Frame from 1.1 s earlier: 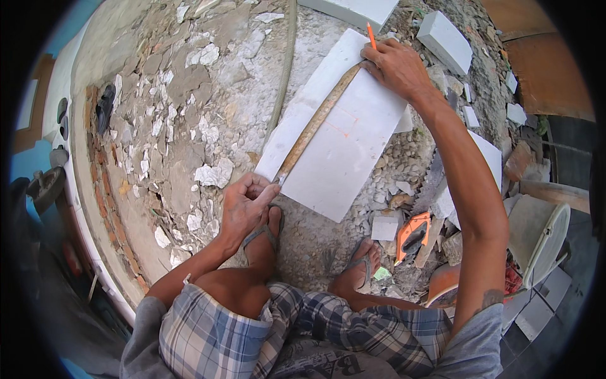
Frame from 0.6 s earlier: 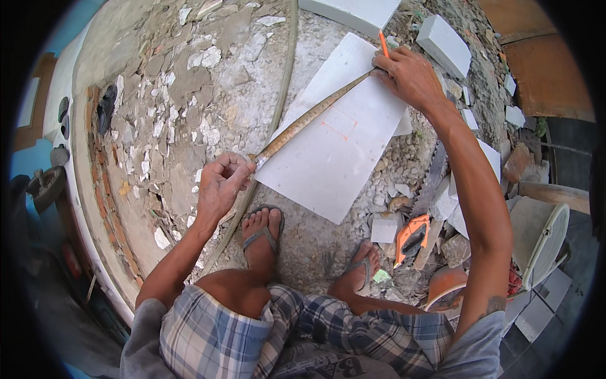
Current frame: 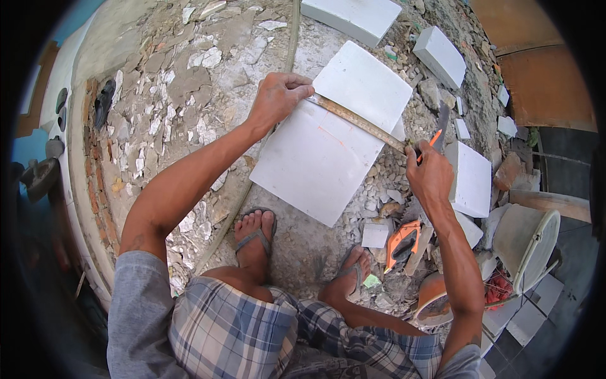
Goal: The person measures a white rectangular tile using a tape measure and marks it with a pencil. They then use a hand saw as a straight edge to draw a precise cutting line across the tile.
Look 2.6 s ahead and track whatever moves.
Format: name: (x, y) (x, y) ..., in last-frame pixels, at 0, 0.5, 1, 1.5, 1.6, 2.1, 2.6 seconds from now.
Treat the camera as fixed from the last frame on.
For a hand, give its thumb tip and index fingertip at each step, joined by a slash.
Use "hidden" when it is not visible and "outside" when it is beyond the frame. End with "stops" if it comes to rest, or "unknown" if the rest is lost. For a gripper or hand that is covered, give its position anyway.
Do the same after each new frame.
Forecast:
white rectangular tile: (331, 135) (331, 135) (331, 135) (336, 130) (333, 130) (341, 150) (344, 151)
yellow and black tape measure: (362, 123) (364, 132) (412, 205) (354, 240) (352, 233) (388, 237) (390, 213)
orange pencil: (430, 145) (428, 156) (432, 190) (363, 223) (356, 219) (396, 233) (386, 231)
left hand: (314, 89)/(309, 87) (314, 96)/(306, 106) (283, 90)/(285, 108) (314, 94)/(307, 103) (308, 95)/(304, 101) (308, 72)/(294, 57) (347, 60)/(333, 72)
right hand: (411, 152)/(420, 158) (407, 166)/(417, 169) (416, 182)/(413, 184) (350, 215)/(352, 216) (341, 211)/(344, 214) (378, 233)/(392, 227) (373, 231)/(381, 221)

